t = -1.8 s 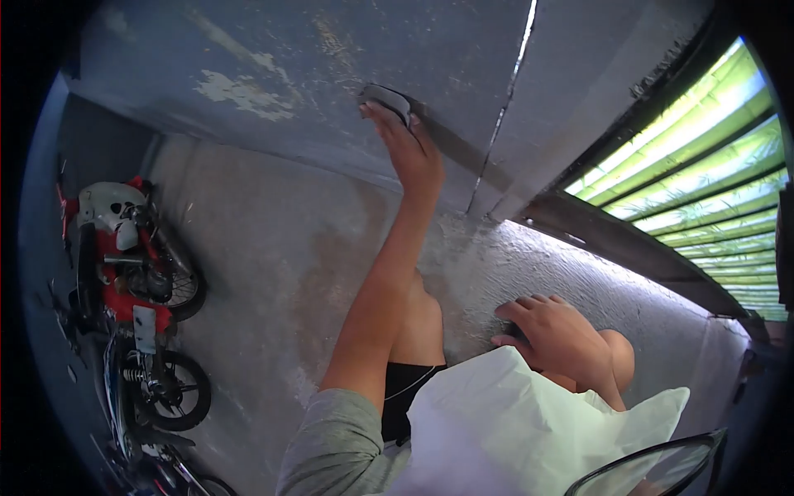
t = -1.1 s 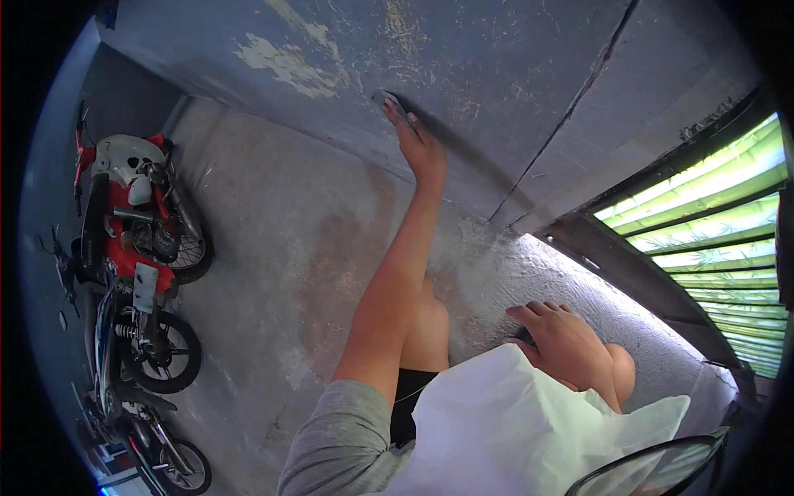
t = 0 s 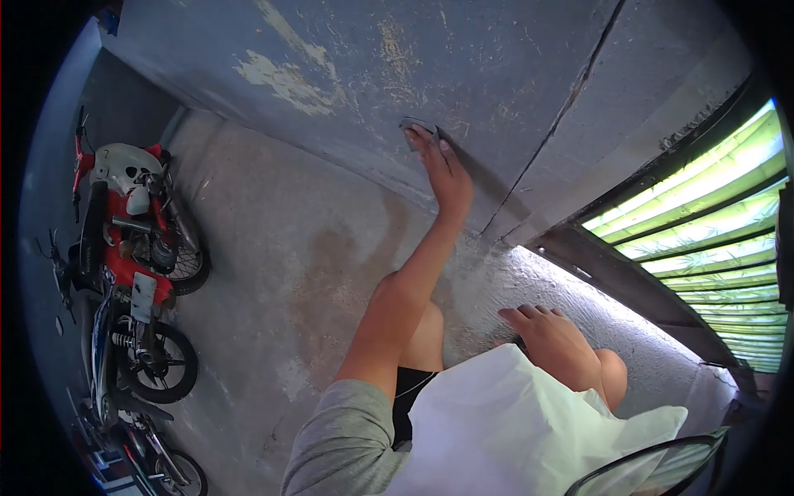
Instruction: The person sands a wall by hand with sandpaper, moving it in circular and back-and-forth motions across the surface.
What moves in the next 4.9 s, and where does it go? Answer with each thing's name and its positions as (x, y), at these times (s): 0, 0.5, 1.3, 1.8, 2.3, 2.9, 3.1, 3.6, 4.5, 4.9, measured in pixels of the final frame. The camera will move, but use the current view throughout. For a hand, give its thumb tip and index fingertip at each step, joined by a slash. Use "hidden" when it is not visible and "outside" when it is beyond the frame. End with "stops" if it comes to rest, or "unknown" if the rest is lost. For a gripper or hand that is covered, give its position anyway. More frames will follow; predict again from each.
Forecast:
folded gray sandpaper: (419, 130) (439, 133) (385, 107) (387, 120) (387, 121) (397, 128) (405, 130) (421, 134) (408, 130) (401, 126)
left hand: (444, 141)/(414, 126) (465, 148)/(429, 129) (409, 116)/(377, 103) (408, 117)/(379, 114) (408, 122)/(376, 116) (416, 126)/(389, 125) (426, 127)/(399, 127) (445, 136)/(411, 132) (425, 132)/(396, 130) (424, 129)/(395, 128)

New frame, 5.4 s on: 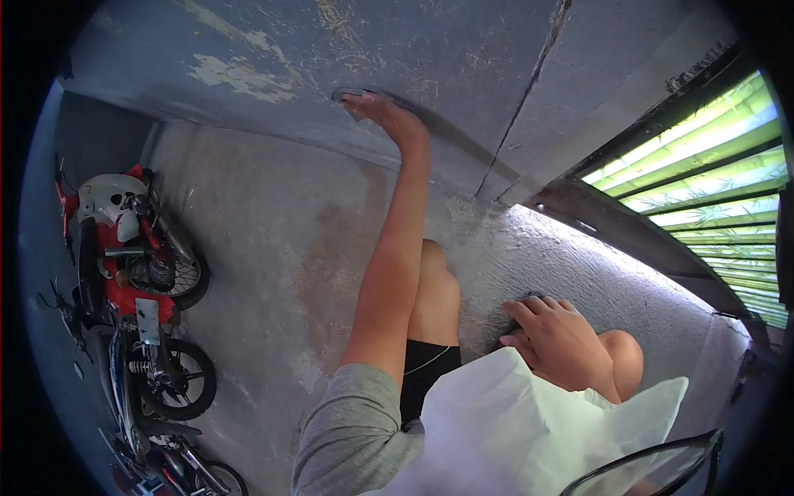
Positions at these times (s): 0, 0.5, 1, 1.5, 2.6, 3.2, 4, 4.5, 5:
folded gray sandpaper: (352, 97) (344, 97) (349, 101) (358, 104) (373, 87) (343, 83) (369, 81) (351, 73) (349, 73)
left hand: (368, 95)/(345, 100) (356, 99)/(341, 102) (359, 100)/(346, 107) (367, 104)/(355, 106) (404, 85)/(363, 87) (354, 89)/(336, 86) (378, 82)/(353, 77) (348, 76)/(333, 65) (351, 71)/(339, 64)
right hand: (508, 342)/(512, 307) (507, 341)/(510, 308) (507, 338)/(509, 306) (515, 338)/(517, 306) (509, 345)/(510, 310) (508, 350)/(513, 319) (519, 346)/(531, 321) (514, 353)/(523, 315) (514, 351)/(525, 318)

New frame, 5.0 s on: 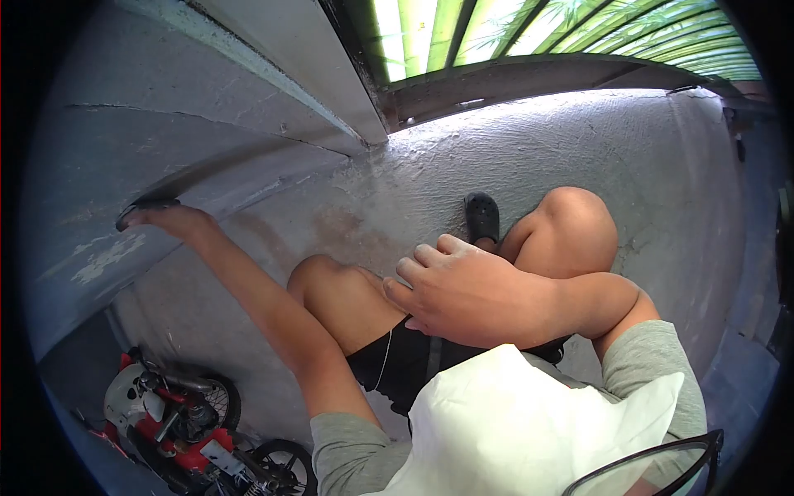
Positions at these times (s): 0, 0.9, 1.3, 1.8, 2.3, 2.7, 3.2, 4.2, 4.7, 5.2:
folded gray sandpaper: (136, 210) (157, 184) (165, 180) (170, 178) (174, 180) (177, 181) (181, 185) (170, 199) (169, 204) (168, 206)
left hand: (127, 221)/(133, 203) (162, 186)/(151, 189) (176, 190)/(156, 195) (183, 180)/(159, 191) unknown
right hand: (419, 322)/(405, 285) (434, 321)/(421, 282) (427, 313)/(427, 289) (432, 314)/(424, 277) (429, 313)/(427, 286) (422, 324)/(407, 286) (414, 325)/(398, 291) (412, 319)/(386, 283) (406, 312)/(383, 275) (418, 305)/(385, 266)

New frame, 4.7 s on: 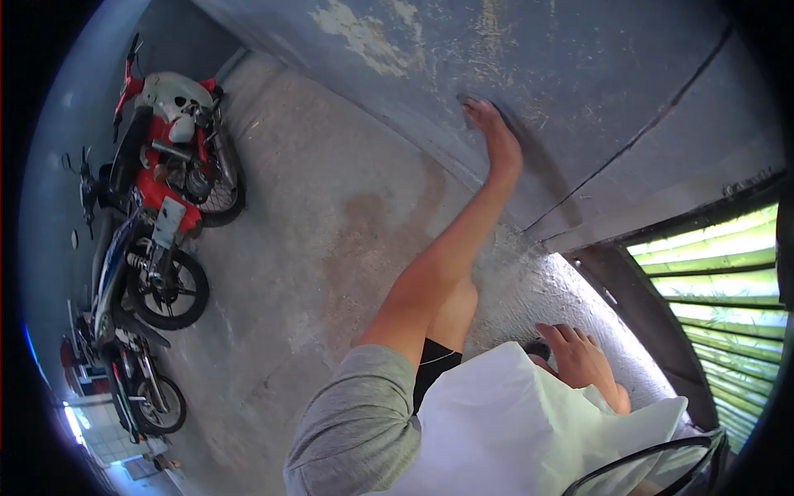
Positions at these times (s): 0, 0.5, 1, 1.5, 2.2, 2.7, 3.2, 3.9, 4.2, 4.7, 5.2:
folded gray sandpaper: (473, 104) (467, 103) (461, 102) (459, 106) (446, 128) (455, 133) (504, 149) (519, 158) (527, 155) (505, 143) (501, 143)
left hand: (483, 103)/(466, 103) (485, 102)/(461, 99) (477, 100)/(457, 100) (473, 99)/(457, 106) (417, 111)/(438, 113) (425, 116)/(450, 118) (498, 144)/(494, 144) (512, 162)/(506, 152) (534, 168)/(514, 146) (504, 150)/(495, 136) (502, 150)/(490, 134)
right hand: (534, 359)/(544, 328) (536, 363)/(542, 324) (536, 355)/(532, 321) (520, 290)/(526, 269) (488, 280)/(492, 264) (502, 282)/(505, 265) (484, 270)/(486, 254) (521, 218)/(521, 180) (503, 238)/(506, 208) (493, 265)/(488, 242) (496, 275)/(492, 262)

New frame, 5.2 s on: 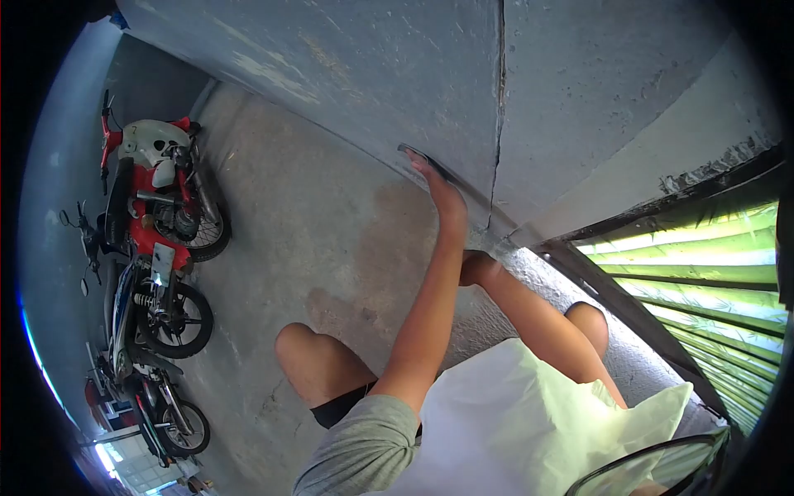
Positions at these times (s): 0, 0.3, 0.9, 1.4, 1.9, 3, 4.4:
folded gray sandpaper: (416, 155) (437, 167) (413, 154) (427, 164) (449, 173) (452, 172) (410, 227)
left hand: (410, 165)/(409, 145) (432, 185)/(427, 160) (406, 161)/(407, 145) (423, 172)/(418, 153) (460, 196)/(449, 174) (452, 188)/(435, 164) (409, 247)/(417, 225)
right hand: (449, 283)/(447, 268) (449, 280)/(450, 269) (454, 285)/(461, 271) (446, 280)/(447, 273) (445, 256)/(442, 244) (434, 279)/(434, 265) (454, 249)/(453, 227)

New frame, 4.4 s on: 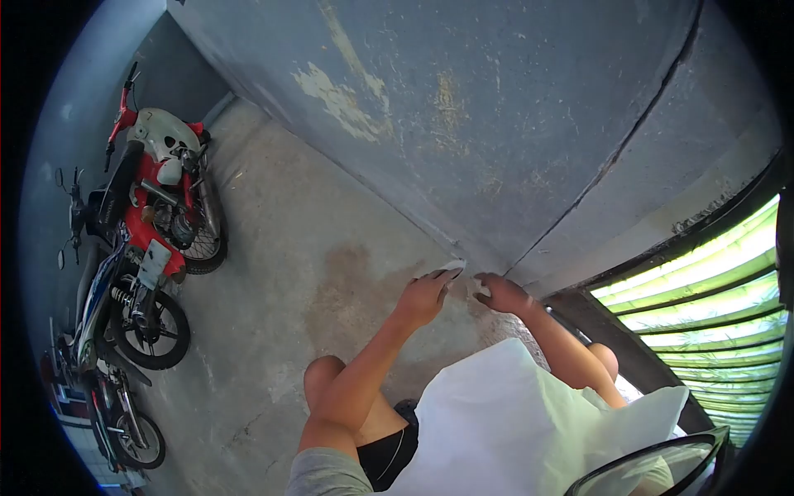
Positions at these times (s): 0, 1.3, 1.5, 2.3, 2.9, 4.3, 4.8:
folded gray sandpaper: (452, 269) (405, 255) (387, 245) (449, 61) (469, 35) (475, 36) (450, 72)
left hand: (448, 287)/(457, 268) (404, 272)/(407, 247) (396, 268)/(392, 238) (466, 86)/(445, 40) (524, 76)/(454, 23) (526, 83)/(455, 22) (487, 87)/(432, 61)

